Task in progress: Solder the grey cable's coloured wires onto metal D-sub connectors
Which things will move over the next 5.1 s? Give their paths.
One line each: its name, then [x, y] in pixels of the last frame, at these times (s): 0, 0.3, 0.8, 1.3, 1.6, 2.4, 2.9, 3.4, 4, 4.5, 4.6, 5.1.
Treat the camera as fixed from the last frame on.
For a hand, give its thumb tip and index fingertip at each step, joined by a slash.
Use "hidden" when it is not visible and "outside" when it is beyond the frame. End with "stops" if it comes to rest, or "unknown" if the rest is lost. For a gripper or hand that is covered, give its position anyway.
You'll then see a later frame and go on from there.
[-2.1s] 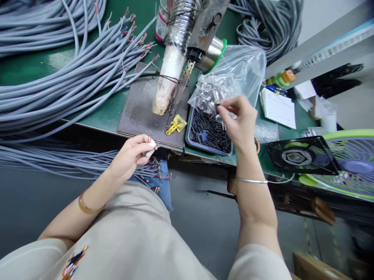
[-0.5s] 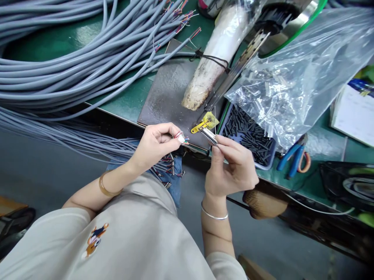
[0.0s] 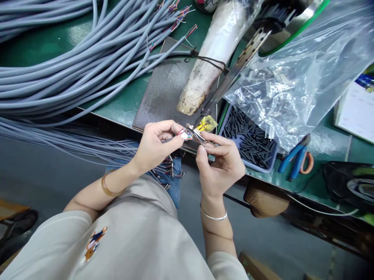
metal D-sub connector: [196, 135] [196, 133] [198, 131] [196, 135] [194, 133] [194, 135] [193, 139] [190, 142] [196, 132] [194, 136] [194, 137] [190, 140]
grey cable with coloured wires: [178, 135] [178, 133] [179, 132] [178, 134] [177, 134] [174, 139] [181, 147] [173, 143] [175, 137] [174, 138] [174, 139] [175, 143]
thin silver solder wire: hidden hidden hidden hidden [213, 116] [211, 114] [227, 134] [248, 162] [214, 116] [213, 116] [214, 115] hidden
left hand: [189, 137]/[185, 140] [191, 135]/[185, 140] [191, 134]/[185, 140] [189, 137]/[185, 142] [185, 137]/[181, 142] [183, 140]/[182, 144] [184, 144]/[185, 153] [181, 147]/[178, 149] [186, 136]/[183, 142] [184, 140]/[180, 144] [185, 141]/[180, 144] [187, 148]/[180, 150]
right hand: [198, 147]/[201, 152] [197, 144]/[198, 147] [196, 143]/[197, 144] [196, 145]/[199, 152] [195, 144]/[197, 150] [194, 145]/[196, 147] [195, 145]/[195, 151] [237, 167]/[278, 157] [196, 144]/[198, 147] [192, 146]/[194, 148] [191, 146]/[194, 148] [195, 149]/[197, 150]

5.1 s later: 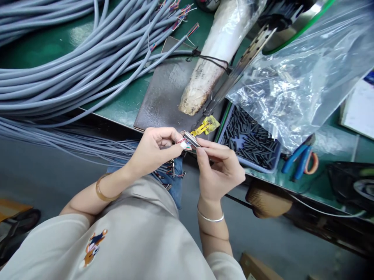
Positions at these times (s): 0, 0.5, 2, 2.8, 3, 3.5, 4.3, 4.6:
metal D-sub connector: [192, 141] [190, 142] [195, 133] [193, 132] [194, 134] [190, 142] [189, 127] [191, 125]
grey cable with coloured wires: [176, 144] [178, 145] [179, 133] [177, 134] [177, 136] [176, 143] [173, 139] [173, 136]
left hand: [188, 148]/[182, 151] [193, 153]/[180, 151] [192, 138]/[184, 140] [190, 137]/[182, 140] [191, 142]/[182, 142] [191, 151]/[184, 146] [186, 136]/[179, 138] [188, 132]/[181, 135]
right hand: [196, 149]/[199, 150] [197, 150]/[199, 151] [197, 145]/[200, 149] [191, 145]/[194, 148] [193, 146]/[196, 149] [194, 148]/[197, 152] [191, 143]/[193, 147] [193, 139]/[195, 142]

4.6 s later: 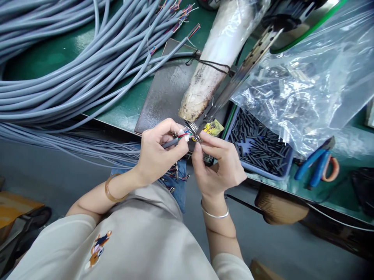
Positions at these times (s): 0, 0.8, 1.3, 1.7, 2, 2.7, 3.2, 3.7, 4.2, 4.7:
metal D-sub connector: [192, 131] [192, 133] [194, 136] [195, 134] [197, 132] [196, 137] stops
thin silver solder wire: hidden hidden hidden [223, 121] [220, 120] [215, 134] [220, 122] [222, 122] [218, 124] [216, 124]
left hand: [188, 138]/[182, 142] [188, 140]/[181, 142] [188, 145]/[179, 145] [188, 142]/[183, 142] [190, 140]/[183, 141] [187, 146]/[181, 146] [190, 142]/[184, 141] [188, 143]/[183, 144] [189, 140]/[185, 144] [190, 139]/[186, 144]

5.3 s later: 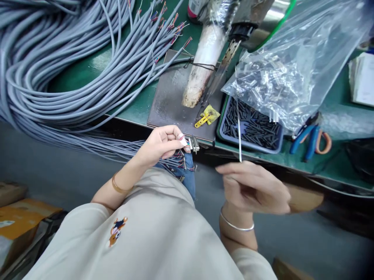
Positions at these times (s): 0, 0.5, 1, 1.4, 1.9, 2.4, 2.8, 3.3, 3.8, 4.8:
metal D-sub connector: [193, 145] [191, 166] [196, 142] [199, 139] [199, 140] [195, 128] [195, 121] [195, 118] stops
grey cable with coloured wires: [178, 142] [171, 175] [181, 146] [182, 142] [182, 146] [182, 132] [182, 127] stops
thin silver solder wire: [239, 132] [208, 145] [227, 119] [217, 106] [210, 123] hidden hidden hidden hidden hidden
left hand: [189, 145]/[180, 142] [181, 176]/[175, 170] [193, 147]/[187, 145] [188, 146]/[183, 144] [193, 149]/[185, 148] [197, 134]/[186, 134] [196, 127]/[186, 128] [194, 125]/[187, 126] [193, 125]/[188, 126] [189, 124]/[191, 127]
right hand: [219, 172]/[221, 177] [192, 164]/[198, 169] [254, 148]/[264, 135] [208, 147]/[213, 153] [187, 158]/[188, 163] [207, 138]/[208, 137] [200, 134]/[201, 137] [200, 131]/[201, 133] [198, 133]/[199, 135] [198, 129]/[198, 131]

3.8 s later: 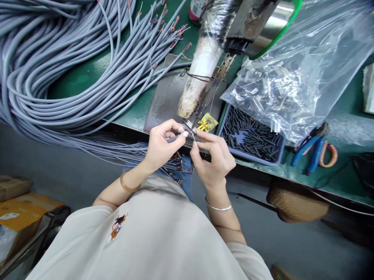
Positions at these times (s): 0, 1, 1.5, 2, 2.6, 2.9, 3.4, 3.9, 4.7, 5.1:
metal D-sub connector: [189, 129] [189, 127] [194, 142] [189, 170] [195, 147] [197, 152] [195, 158] [194, 152] [194, 155] [196, 155]
grey cable with coloured wires: [176, 135] [176, 135] [179, 144] [173, 169] [181, 147] [182, 150] [181, 153] [180, 151] stops
thin silver solder wire: hidden hidden hidden hidden [212, 116] [211, 113] [213, 115] [213, 114] [206, 121] [206, 125]
small black heat-shrink sleeve: hidden hidden hidden hidden [204, 151] [197, 145] [194, 149] [207, 142] [197, 147] [187, 152]
left hand: [188, 134]/[183, 136] [183, 134]/[186, 137] [189, 147]/[186, 147] [177, 174]/[176, 171] [196, 152]/[189, 148] [196, 156]/[190, 152] [193, 161]/[189, 158] [191, 154]/[188, 155] [194, 160]/[186, 158] [189, 155]/[189, 145]
right hand: [193, 143]/[193, 146] [193, 139]/[192, 142] [205, 147]/[203, 147] unknown

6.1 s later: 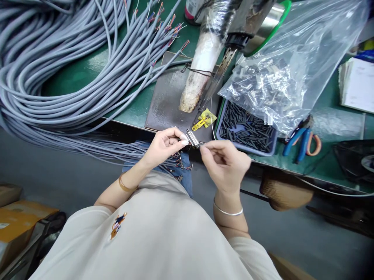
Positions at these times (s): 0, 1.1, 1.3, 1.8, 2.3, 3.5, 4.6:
metal D-sub connector: [192, 138] [191, 121] stops
grey cable with coloured wires: [179, 140] [179, 127] [179, 125] [179, 125] [179, 125] [179, 127] [180, 128]
left hand: [195, 144]/[184, 142] [191, 127]/[187, 129] [192, 125]/[187, 128] [194, 126]/[185, 128] [199, 126]/[184, 127] [194, 127]/[187, 128] [193, 130]/[187, 131]
right hand: [202, 147]/[202, 147] [198, 132]/[201, 136] [199, 131]/[201, 134] [197, 130]/[198, 132] [196, 129]/[198, 133] [196, 128]/[196, 132] [198, 131]/[200, 135]

